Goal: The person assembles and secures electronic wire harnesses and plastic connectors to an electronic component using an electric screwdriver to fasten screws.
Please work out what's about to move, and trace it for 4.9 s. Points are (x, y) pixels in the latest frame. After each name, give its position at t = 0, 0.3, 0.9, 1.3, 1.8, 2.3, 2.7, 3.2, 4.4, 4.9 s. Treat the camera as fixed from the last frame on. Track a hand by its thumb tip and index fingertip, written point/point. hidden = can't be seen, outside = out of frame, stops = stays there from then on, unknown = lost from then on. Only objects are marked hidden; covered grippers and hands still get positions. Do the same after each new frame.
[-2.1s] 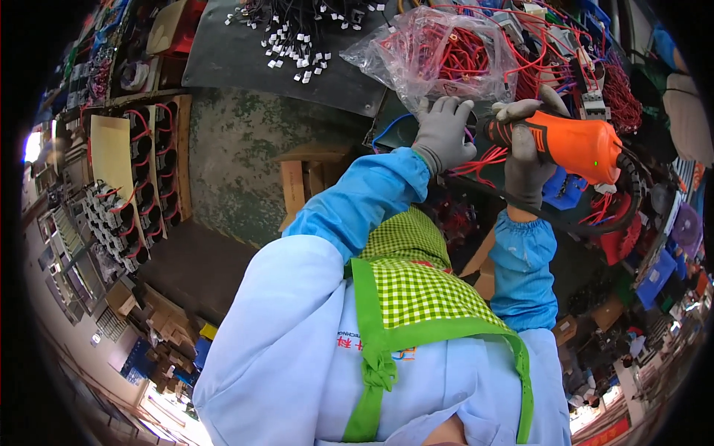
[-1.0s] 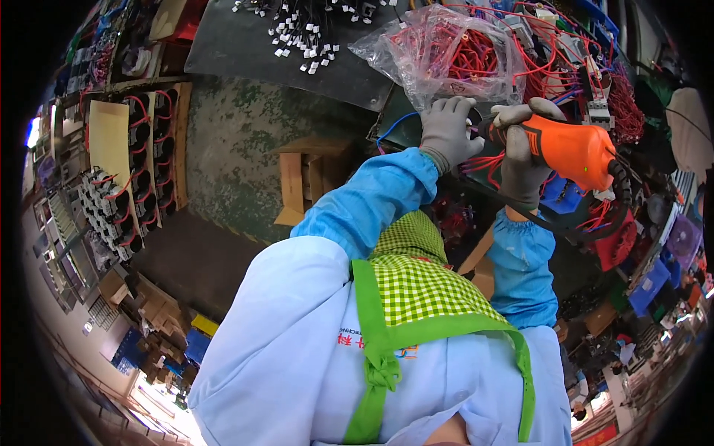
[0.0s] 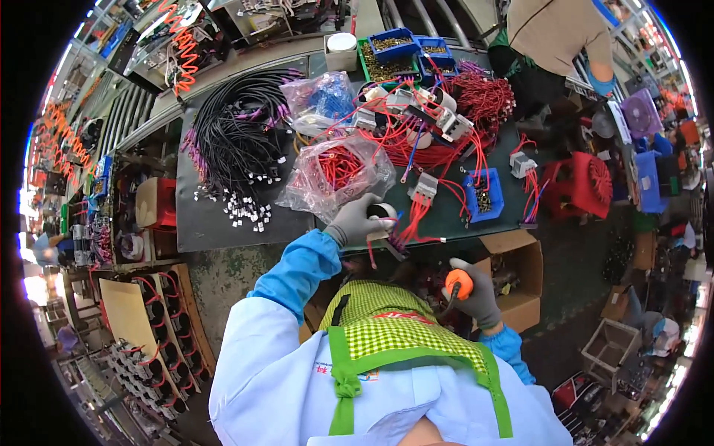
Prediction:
orange electric screwdriver: (459, 283) (455, 283) (412, 252) (430, 215) (425, 225) stops
white cylindrical capacitor: (382, 217) (416, 134) (374, 105) (382, 99) stops
grey circuit breaker with red wires: (424, 188) (420, 211) (405, 172) stops
white cylindrical capacitor: hidden hidden hidden hidden hidden hidden (303, 304) (341, 264) (402, 221) (376, 220)
grey circuit breaker with red and blue wires: (522, 165) (522, 165) (522, 165) (522, 165) (522, 165) (522, 165) (522, 165) (522, 165) (557, 177) (457, 163)
left hand: (391, 225)/(379, 202) (425, 151)/(415, 121) (368, 124)/(359, 98) (279, 328)/(270, 326) (317, 311)/(319, 310) (326, 281)/(324, 283) (305, 305)/(294, 307) (333, 268)/(340, 255) (411, 238)/(402, 202) (384, 238)/(373, 198)
right hand: (445, 296)/(452, 264) (454, 293)/(456, 267) (415, 246)/(402, 241) (443, 212)/(421, 202) (370, 253)/(358, 229) (384, 247)/(368, 225) (373, 246)/(358, 229) (393, 279)/(391, 254) (585, 183)/(580, 182) (466, 171)/(471, 155)

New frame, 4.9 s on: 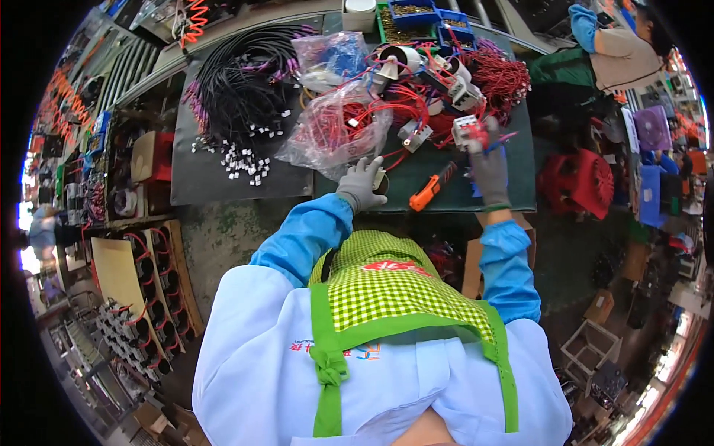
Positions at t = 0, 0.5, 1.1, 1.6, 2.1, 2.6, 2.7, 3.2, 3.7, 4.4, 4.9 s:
orange electric screwdriver: (432, 187) (432, 187) (432, 187) (432, 187) (432, 187) (432, 187) (432, 187) (432, 187) (441, 210) (591, 276) (607, 288)
grey circuit breaker with red and blue wires: (469, 133) (438, 152) (438, 142) (436, 142) (434, 142) (440, 141) (441, 142) (437, 151) stops
left hand: (383, 200)/(376, 159) (411, 172)/(411, 155) (388, 176)/(387, 181) (374, 158)/(381, 157) (401, 152)/(398, 155) (397, 176)/(395, 172) (389, 188)/(388, 183) (378, 185)/(380, 176) (376, 191)/(377, 179) (486, 183)/(487, 176) (472, 171)/(471, 168)
right hand: (476, 142)/(483, 128) (423, 177)/(423, 170) (407, 165)/(431, 130) (423, 160)/(430, 141) (431, 159)/(424, 151) (421, 145)/(452, 128) (415, 161)/(443, 135) (445, 198)/(445, 177) (454, 204)/(447, 190) (575, 311)/(608, 269) (599, 324)/(613, 280)

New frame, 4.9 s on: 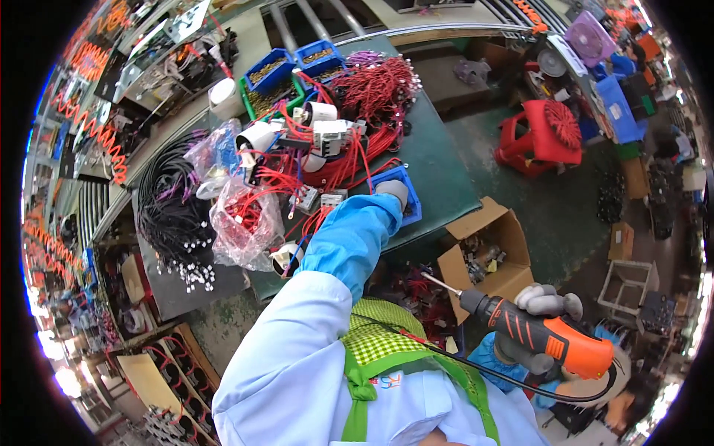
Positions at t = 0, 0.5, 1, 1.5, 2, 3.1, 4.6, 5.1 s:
orange electric screwdriver: (535, 333) (451, 360) (151, 368) (101, 351) (130, 291) (167, 267) (197, 320) (189, 308)
small brass screw: hidden hidden (257, 236) (183, 258) (193, 207) (239, 197) hidden hidden
left hand: (392, 197)/(391, 194) (365, 184)/(377, 178) (241, 228)/(255, 231) (197, 240)/(214, 234) (219, 186)/(222, 180) (235, 178)/(242, 175) (236, 182)/(236, 170) (220, 189)/(224, 180)
right hand: (544, 372)/(567, 295) (544, 356)/(575, 244) (356, 363)/(341, 200) (218, 350)/(215, 233) (236, 285)/(279, 175) (269, 277)/(345, 174) (291, 291)/(349, 217) (318, 305)/(386, 229)

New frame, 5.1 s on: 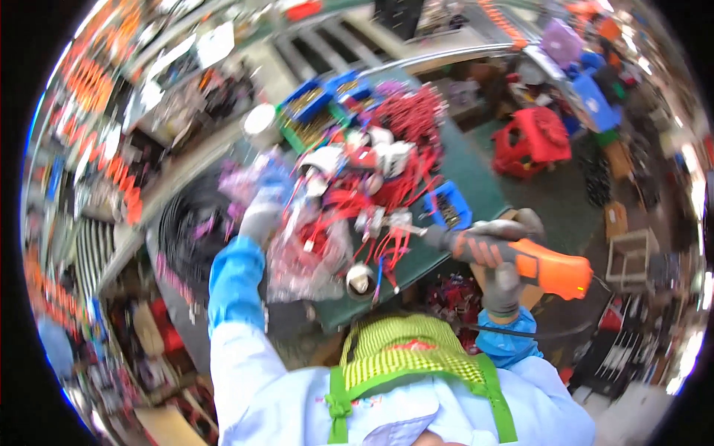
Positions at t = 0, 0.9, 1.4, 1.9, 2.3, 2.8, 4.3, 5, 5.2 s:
orange electric screwdriver: (513, 259) (493, 254) (467, 260) (454, 281) (447, 283) (441, 281) (424, 309) (432, 294) (431, 295)
blue wire with purple ends: hidden hidden hidden hidden hidden hidden hidden (362, 297) (323, 335)
small brass screw: hidden (360, 243) (363, 278) (366, 308) (366, 316) (365, 317) (350, 310) hidden hidden
clear bag of blue wires: (259, 182) (261, 197) (261, 197) hidden hidden hidden hidden hidden hidden
left hand: (269, 221)/(274, 211) (214, 193)/(209, 184) (327, 301)/(330, 287) (367, 313)/(370, 310) (372, 311)/(374, 305) (372, 312)/(376, 306) (361, 300)/(362, 295) stops
right hand: (504, 271)/(522, 212) (499, 262)/(508, 198) (460, 265)/(471, 205) (440, 293)/(445, 240) (429, 293)/(432, 247) (422, 293)/(424, 249) (403, 322)/(410, 277) (414, 302)/(419, 259) (414, 303)/(419, 260)

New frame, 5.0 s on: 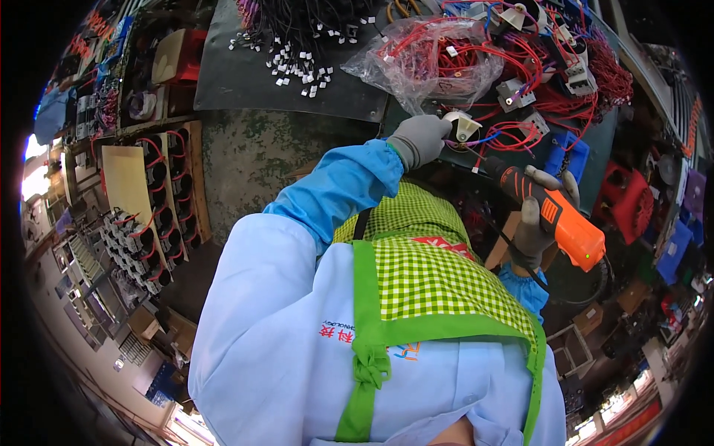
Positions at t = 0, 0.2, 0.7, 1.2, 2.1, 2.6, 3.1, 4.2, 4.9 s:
orange electric screwdriver: (549, 212) (548, 211) (544, 208) (525, 212) (519, 207) (523, 201) (522, 201) (535, 262) (567, 270)
white cylindrical capacitor: (461, 130) (461, 130) (461, 130) (462, 130) (466, 133) (467, 135) (465, 135) (459, 130) (478, 114)
blue wire with purple ends: (446, 143) (373, 143) (387, 139) (394, 127) (395, 132) (404, 108) (405, 111) (402, 111) (447, 99)
left hand: (442, 143)/(441, 136) (445, 144)/(441, 138) (447, 144)/(445, 137) (451, 137)/(452, 130) (458, 146)/(477, 137) (462, 144)/(479, 140) (460, 150)/(477, 142) (444, 161)/(470, 132) (480, 88)/(470, 105)
right hand: (527, 200)/(570, 173) (527, 201)/(568, 172) (521, 197)/(563, 170) (491, 193)/(533, 166) (484, 172)/(520, 153) (485, 160)/(519, 145) (484, 162)/(518, 146) (490, 228)/(542, 198) (533, 249)/(573, 226)

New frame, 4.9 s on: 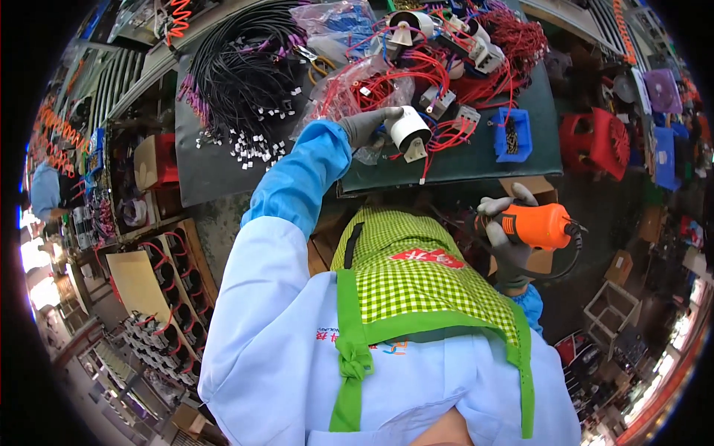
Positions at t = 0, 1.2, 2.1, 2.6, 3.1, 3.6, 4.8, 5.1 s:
orange electric screwdriver: (530, 225) (462, 132) (471, 161) (496, 188) (482, 138) (506, 157) (438, 177) (442, 148)
white cylindrical capacitor: (409, 133) (423, 130) (393, 142) (393, 142) (397, 142) (408, 144) (401, 144) hidden
blue wire with purple ends: (379, 132) (374, 151) (353, 149) (352, 148) (329, 159) (360, 163) (353, 171) (332, 174)
left hand: (401, 110)/(402, 128) (380, 108)/(396, 143) (319, 164)/(318, 151) (328, 163)/(313, 147) (408, 138)/(386, 121) (422, 166)/(416, 130) (407, 158)/(401, 127) (406, 180)/(389, 126)
right hand: (489, 222)/(516, 185) (452, 149)/(447, 128) (446, 181)/(454, 145) (463, 194)/(478, 151) (440, 144)/(470, 84) (474, 158)/(505, 106) (401, 175)/(407, 144) (402, 153)/(414, 120)

